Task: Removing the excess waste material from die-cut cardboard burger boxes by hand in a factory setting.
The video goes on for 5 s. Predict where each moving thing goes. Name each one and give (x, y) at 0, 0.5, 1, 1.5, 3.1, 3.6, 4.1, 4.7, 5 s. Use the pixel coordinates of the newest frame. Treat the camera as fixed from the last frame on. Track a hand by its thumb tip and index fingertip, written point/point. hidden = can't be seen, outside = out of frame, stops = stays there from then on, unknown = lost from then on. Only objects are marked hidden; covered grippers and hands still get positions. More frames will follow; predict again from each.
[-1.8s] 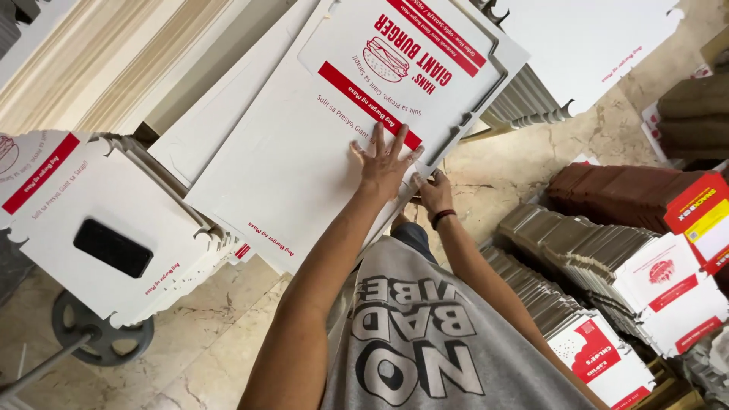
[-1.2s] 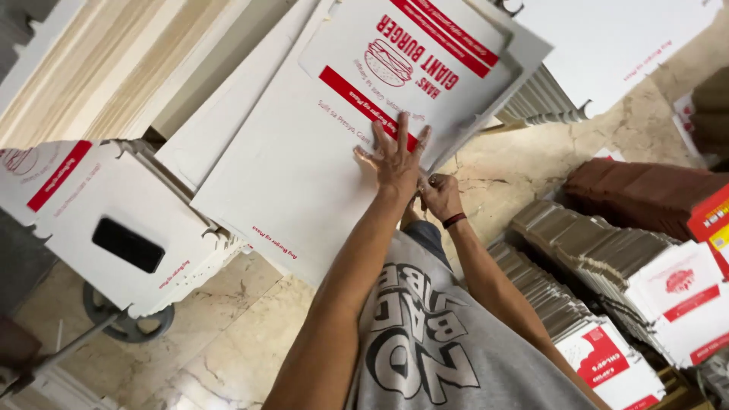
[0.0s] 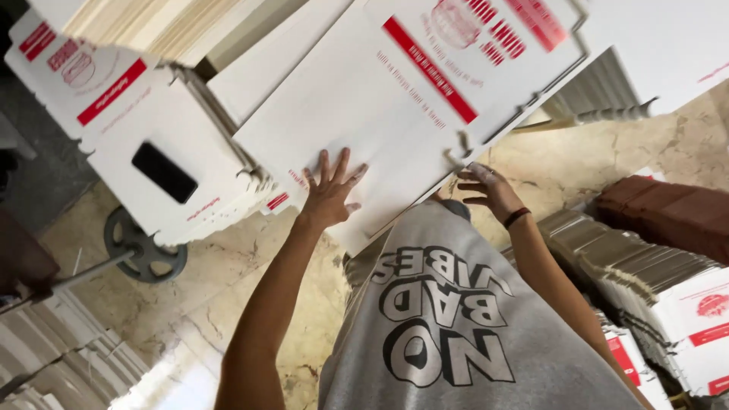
bunch of white and red burger box blanks: (408, 91) (387, 117) (391, 116) (410, 99) (300, 104) (389, 98) (384, 96) (383, 91) (381, 101)
bunch of white cardboard waste frames: (473, 157) (443, 185) (434, 188) (461, 175) (301, 102) (389, 98) (384, 95) outside outside
left hand: (361, 205)/(367, 166) (345, 230)/(358, 177) (333, 221)/(362, 176) (351, 184)/(353, 146) (176, 175)/(177, 150) (361, 206)/(345, 188) (315, 245)/(305, 253) (494, 46)/outside (510, 43)/outside
right hand: (467, 170)/(464, 169) (362, 246)/(364, 256) (347, 242)/(348, 259) (349, 245)/(357, 246) (565, 117)/(589, 113) outside outside outside outside

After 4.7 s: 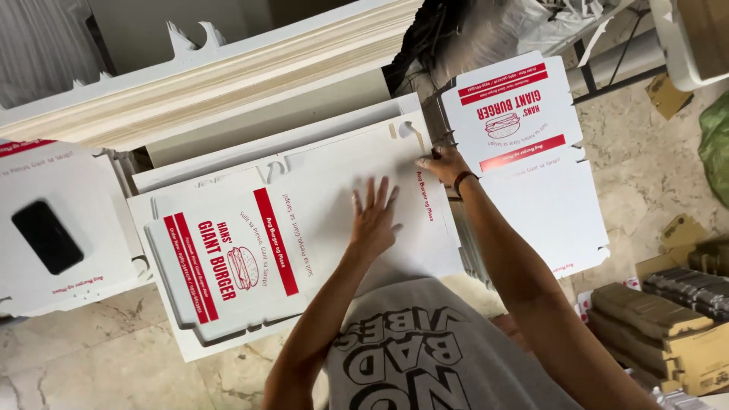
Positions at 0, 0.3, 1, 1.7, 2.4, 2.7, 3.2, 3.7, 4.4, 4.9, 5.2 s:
bunch of white cardboard waste frames: (431, 171) (437, 186) (439, 196) (442, 204) (438, 202) (442, 197) (441, 195) (453, 225) (343, 306) (349, 305) (346, 300)
left hand: (400, 226)/(398, 189) (415, 223)/(418, 175) (425, 258)/(439, 217) (423, 259)/(429, 212) (424, 256)/(434, 227) (430, 254)/(437, 215) (414, 256)/(432, 216) (405, 248)/(416, 216) (314, 292)/(333, 245) (312, 284)/(339, 246) (307, 292)/(338, 294)
right hand: (415, 163)/(427, 156) (426, 161)/(438, 165) (439, 243)/(455, 247) (438, 265)/(441, 286) (449, 267)/(463, 270) (451, 266)/(457, 274) (444, 258)/(437, 269) (443, 258)/(441, 260) (314, 290)/(325, 312) (341, 292)/(344, 308) (321, 292)/(320, 317)

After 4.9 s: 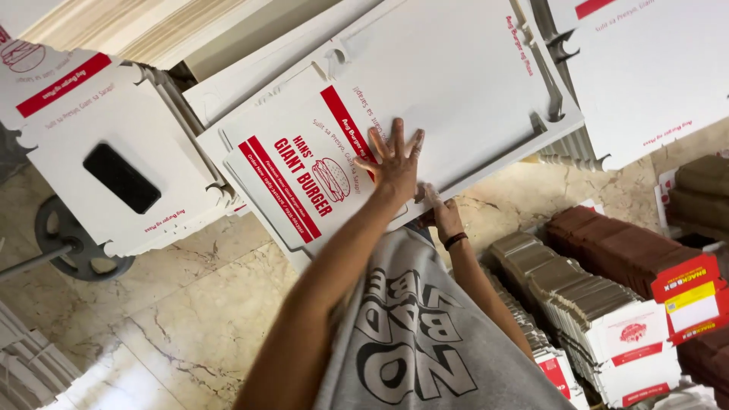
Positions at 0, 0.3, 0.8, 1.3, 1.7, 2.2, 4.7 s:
bunch of white cardboard waste frames: (439, 198) (443, 188) (433, 193) (438, 200) (434, 201) (420, 205) (428, 187)
left hand: (398, 182)/(422, 134) (397, 189)/(429, 186) (391, 183)/(419, 148) (325, 160)/(324, 128) (222, 140)/(224, 117) (290, 228)/(286, 236) (36, 286)/(48, 303)
right hand: (429, 185)/(431, 204) (413, 184)/(414, 212) (420, 194)/(414, 217) (477, 196)/(473, 197) (551, 106)/(555, 101) (551, 103)/(552, 97) outside

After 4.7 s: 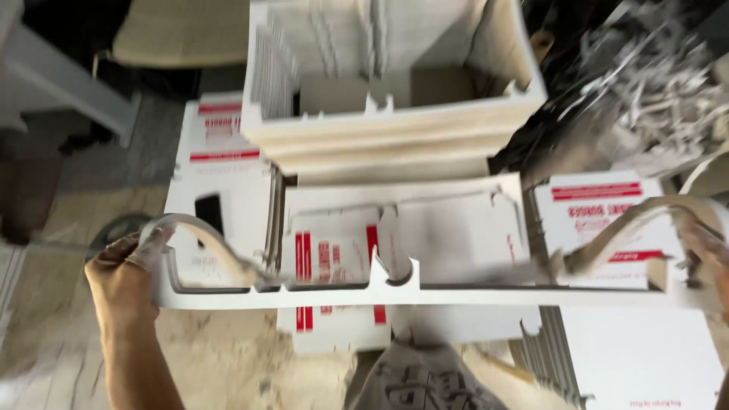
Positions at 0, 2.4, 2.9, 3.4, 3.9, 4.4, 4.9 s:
bunch of white cardboard waste frames: (393, 285) (389, 4) (380, 8) (391, 42) (384, 58) (380, 71) (386, 66)
left hand: (167, 224)/(159, 237) outside outside (246, 84)/(239, 99) (257, 79)/(233, 86) (258, 166)/(268, 134) (269, 244)/(255, 229)

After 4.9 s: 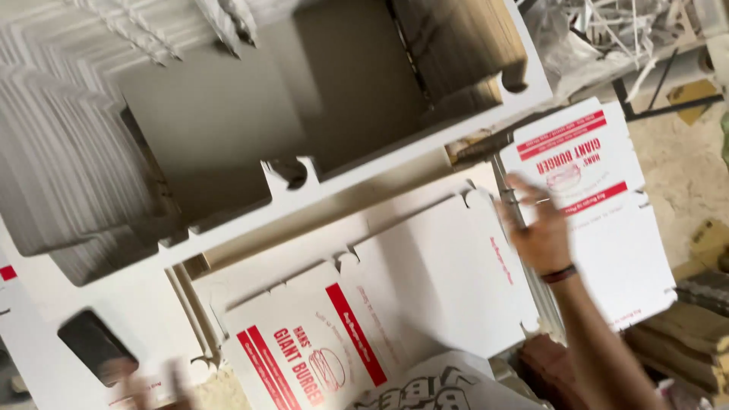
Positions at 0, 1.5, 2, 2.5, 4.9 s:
bunch of white and red burger box blanks: (387, 313) (397, 409) (365, 371) (680, 306) (575, 222)
bunch of printed die-cut sheets with borders: hidden (379, 335) (379, 335) (379, 335) (348, 363)
left hand: (209, 370)/(179, 373) outside outside/(159, 405) (653, 212)/(627, 165) (301, 401)/(276, 376)
right hand: (498, 213)/(514, 180) (617, 364)/(603, 338) (560, 364)/(545, 341) (723, 389)/outside unknown

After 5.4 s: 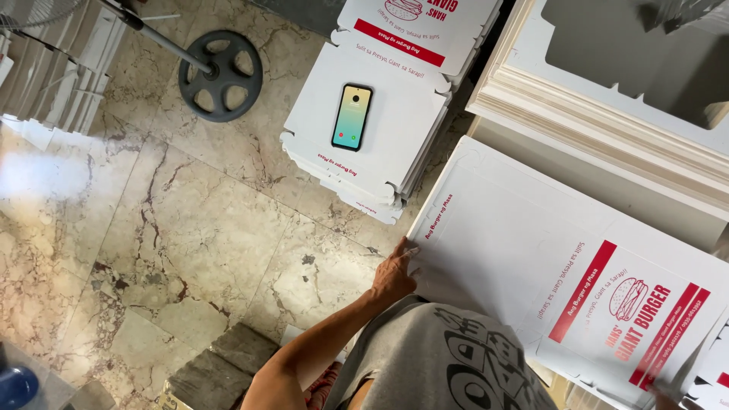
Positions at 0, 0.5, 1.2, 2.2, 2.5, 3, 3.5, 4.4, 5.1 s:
bunch of printed die-cut sheets with borders: (558, 279) (556, 282) (555, 284) (595, 295) (595, 306) (575, 294) (563, 286) (555, 280) (558, 279)
left hand: (419, 276)/(422, 250) (358, 166)/(335, 136) (349, 162)/(315, 141) (409, 272)/(392, 249) (403, 260)/(391, 239) (389, 260)/(390, 254) (400, 254)/(391, 235) (392, 254)/(397, 239) (397, 253)/(399, 241)

